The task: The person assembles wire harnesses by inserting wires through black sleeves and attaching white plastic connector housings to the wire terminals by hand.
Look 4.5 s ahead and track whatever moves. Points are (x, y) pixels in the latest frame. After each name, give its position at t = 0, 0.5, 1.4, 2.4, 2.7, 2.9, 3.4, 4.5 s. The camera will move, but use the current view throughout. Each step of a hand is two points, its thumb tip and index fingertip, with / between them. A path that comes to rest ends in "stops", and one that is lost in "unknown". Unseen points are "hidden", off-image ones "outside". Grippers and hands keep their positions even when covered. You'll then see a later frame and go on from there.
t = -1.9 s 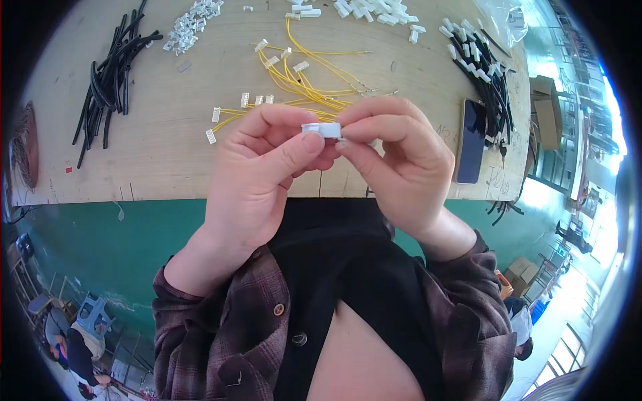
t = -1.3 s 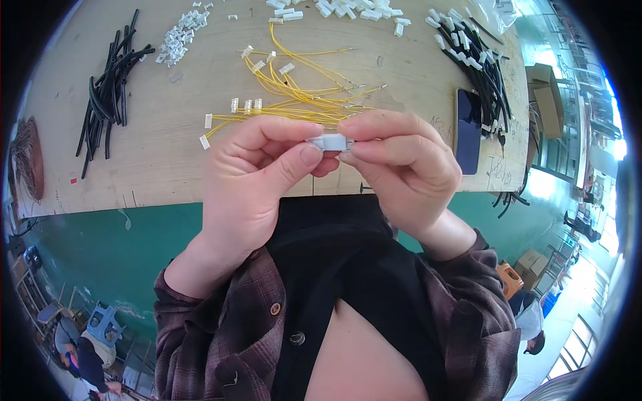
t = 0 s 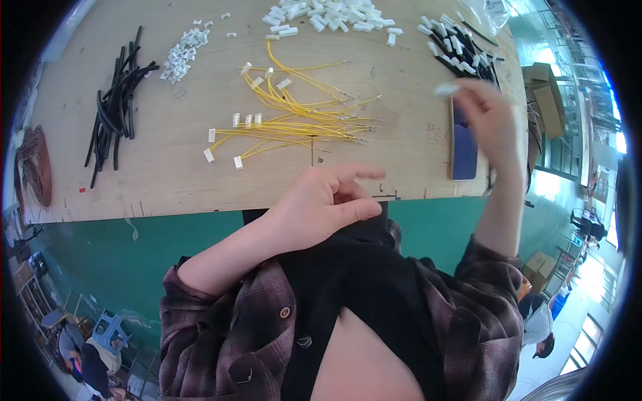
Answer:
yellow wire pair with white plug: (291, 71) (292, 67) (136, 166) (320, 132) (349, 137) (348, 133) (350, 144) (350, 152)
curved black sleeve: (104, 116) (104, 116) (104, 116) (440, 117) (471, 125) (469, 125) (456, 122) (448, 127)
left hand: (372, 208)/(377, 185) (269, 54)/(276, 43) (115, 154)/(133, 130) (310, 148)/(320, 129) (339, 155)/(347, 137) (336, 147)/(345, 130) (337, 156)/(341, 138) (338, 164)/(347, 160)
right hand: (460, 97)/(459, 85) (330, 87)/(333, 77) (148, 68)/(151, 66) (400, 119)/(373, 105) (427, 125)/(405, 115) (426, 126)/(405, 116) (415, 127)/(393, 114) (406, 131)/(383, 116)

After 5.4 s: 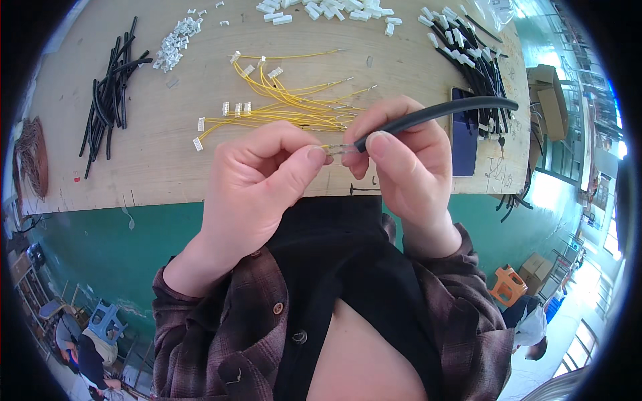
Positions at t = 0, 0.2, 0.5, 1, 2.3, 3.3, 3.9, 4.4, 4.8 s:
yellow wire pair with white plug: (325, 148) (323, 148) (331, 148) (342, 158) (344, 150) (343, 152) (344, 160) (352, 156) (348, 166)
curved black sleeve: (437, 110) (438, 110) (435, 125) (420, 127) (439, 114) (433, 127) (437, 127) (447, 145) (433, 130)
left hand: (318, 156)/(326, 158) (315, 152)/(323, 154) (318, 150)/(322, 154) (343, 171)/(340, 175) (326, 168)/(335, 162) (337, 161)/(351, 173) (331, 149)/(350, 152) (345, 156)/(351, 159) (340, 154)/(360, 168)
right hand: (381, 139)/(362, 130) (380, 142)/(362, 134) (365, 142)/(355, 127) (360, 159)/(350, 150) (380, 132)/(365, 124) (366, 156)/(349, 146) (369, 155)/(359, 141) (362, 157)/(356, 145) (371, 153)/(361, 141)

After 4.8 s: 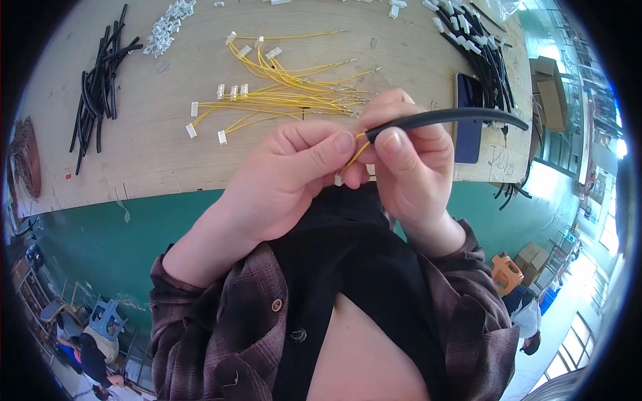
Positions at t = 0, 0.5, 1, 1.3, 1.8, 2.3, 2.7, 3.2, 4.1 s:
yellow wire pair with white plug: (357, 150) (363, 145) (354, 148) (353, 146) (360, 147) (353, 138) (360, 157) (341, 149) (401, 73)
curved black sleeve: (449, 115) (445, 119) (453, 132) (442, 133) (451, 124) (449, 117) (447, 109) (452, 120) (317, 97)
left hand: (349, 138)/(369, 153) (355, 151)/(353, 144) (353, 161)/(351, 164) (347, 149)/(349, 158) (349, 149)/(353, 154) (348, 160)/(347, 126) (346, 172)/(348, 138) (335, 161)/(334, 142) (243, 168)/(233, 148)
right hand: (383, 137)/(372, 124) (384, 140)/(364, 128) (373, 156)/(360, 140) (398, 139)/(374, 131) (404, 121)/(377, 127) (411, 111)/(383, 113) (408, 120)/(384, 128) (378, 132)/(366, 129) (462, 68)/(424, 55)

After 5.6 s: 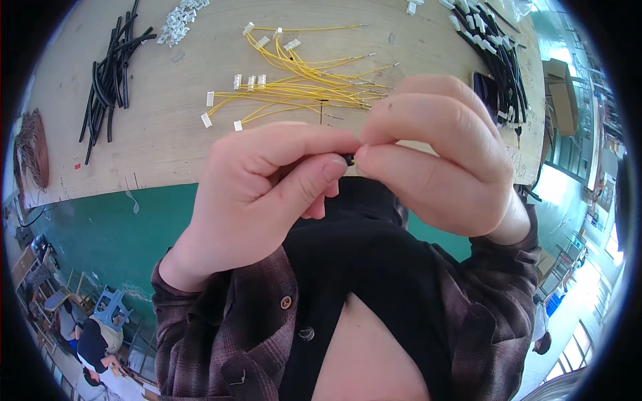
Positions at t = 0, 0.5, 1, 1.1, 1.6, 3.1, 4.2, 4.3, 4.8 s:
yellow wire pair with white plug: (353, 160) (365, 177) (364, 170) (357, 154) (348, 153) (320, 137) (346, 166) stops
curved black sleeve: (346, 160) (345, 182) hidden hidden hidden hidden hidden hidden hidden
white connector housing: hidden hidden hidden hidden hidden (353, 110) (373, 156) (370, 161) (373, 152)
left hand: (331, 165)/(349, 147) (337, 177)/(347, 173) (349, 165)/(355, 159) (340, 160)/(346, 154) (335, 159)/(336, 160) (305, 143)/(306, 144) (330, 171)/(330, 172) (331, 170)/(332, 171) (337, 169)/(343, 159)
right hand: (379, 165)/(379, 151) (382, 168)/(386, 154) (387, 164)/(371, 147) (391, 142)/(373, 137) (369, 138)/(361, 132) (377, 96)/(348, 97) (390, 158)/(384, 141) (388, 161)/(380, 147) (398, 135)/(366, 133)

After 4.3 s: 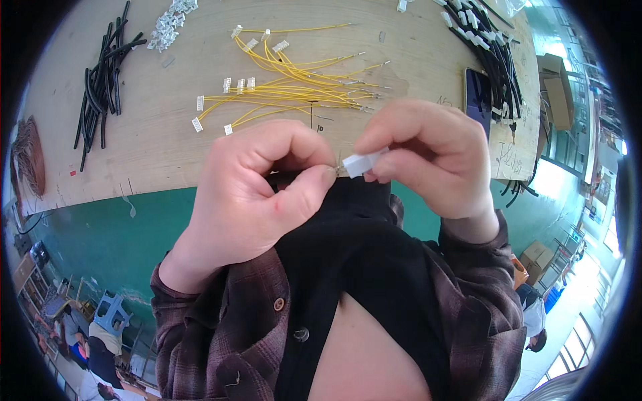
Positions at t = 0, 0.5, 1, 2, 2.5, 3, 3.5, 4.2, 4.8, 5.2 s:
yellow wire pair with white plug: (338, 169) (340, 168) hidden hidden (294, 120) hidden hidden hidden hidden hidden
curved black sleeve: hidden hidden hidden (249, 135) (295, 133) (348, 133) hidden hidden hidden hidden
white connector housing: (362, 162) (364, 154) (344, 155) (224, 76) (274, 103) (309, 120) (313, 121) (329, 127) hidden hidden
left hand: (323, 173)/(323, 174) (327, 172)/(334, 162) (326, 158)/(328, 155) (230, 93)/(240, 72) (264, 101)/(279, 80) (292, 112)/(304, 97) (301, 119)/(307, 103) (320, 132)/(324, 106) (277, 110)/(277, 96) (104, 68)/(100, 57)
right hand: (381, 163)/(372, 149) (390, 137)/(357, 135) (367, 158)/(364, 141) outside (319, 123)/(308, 108) (340, 139)/(341, 119) (345, 133)/(353, 117) (361, 138)/(362, 122) (491, 54)/(503, 46) (359, 38)/(361, 25)

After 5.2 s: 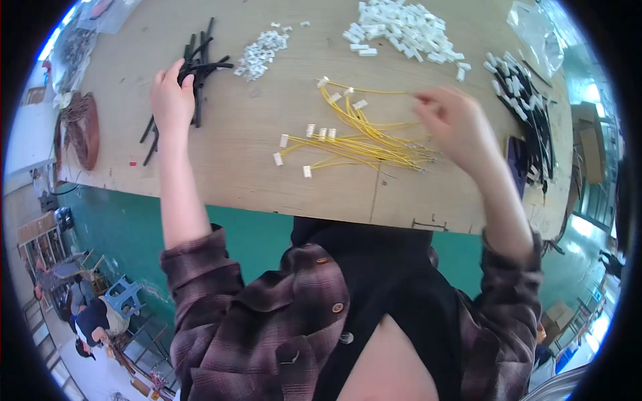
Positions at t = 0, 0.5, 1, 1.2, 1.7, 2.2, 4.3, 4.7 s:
straighter black sleeve: (187, 72) (162, 72) (335, 166) (356, 179) (353, 171) (397, 209) (496, 177) (513, 179)
yellow wire pair with white plug: (369, 91) (371, 103) (387, 137) (388, 150) (390, 174) (362, 138) (426, 197) (422, 190)
left hand: (188, 74)/(184, 62) (153, 55)/(155, 49) (347, 117)/(374, 129) (369, 125)/(389, 133) (386, 152)/(397, 154) (364, 129)/(377, 117) (414, 204)/(413, 196) (407, 210)/(405, 194)
right hand: (427, 107)/(428, 93) (371, 69)/(369, 63) (413, 181)/(409, 168) (411, 228)/(409, 220) (408, 206)/(415, 187) (407, 245)/(416, 235) (465, 183)/(443, 184) (473, 176)/(449, 175)

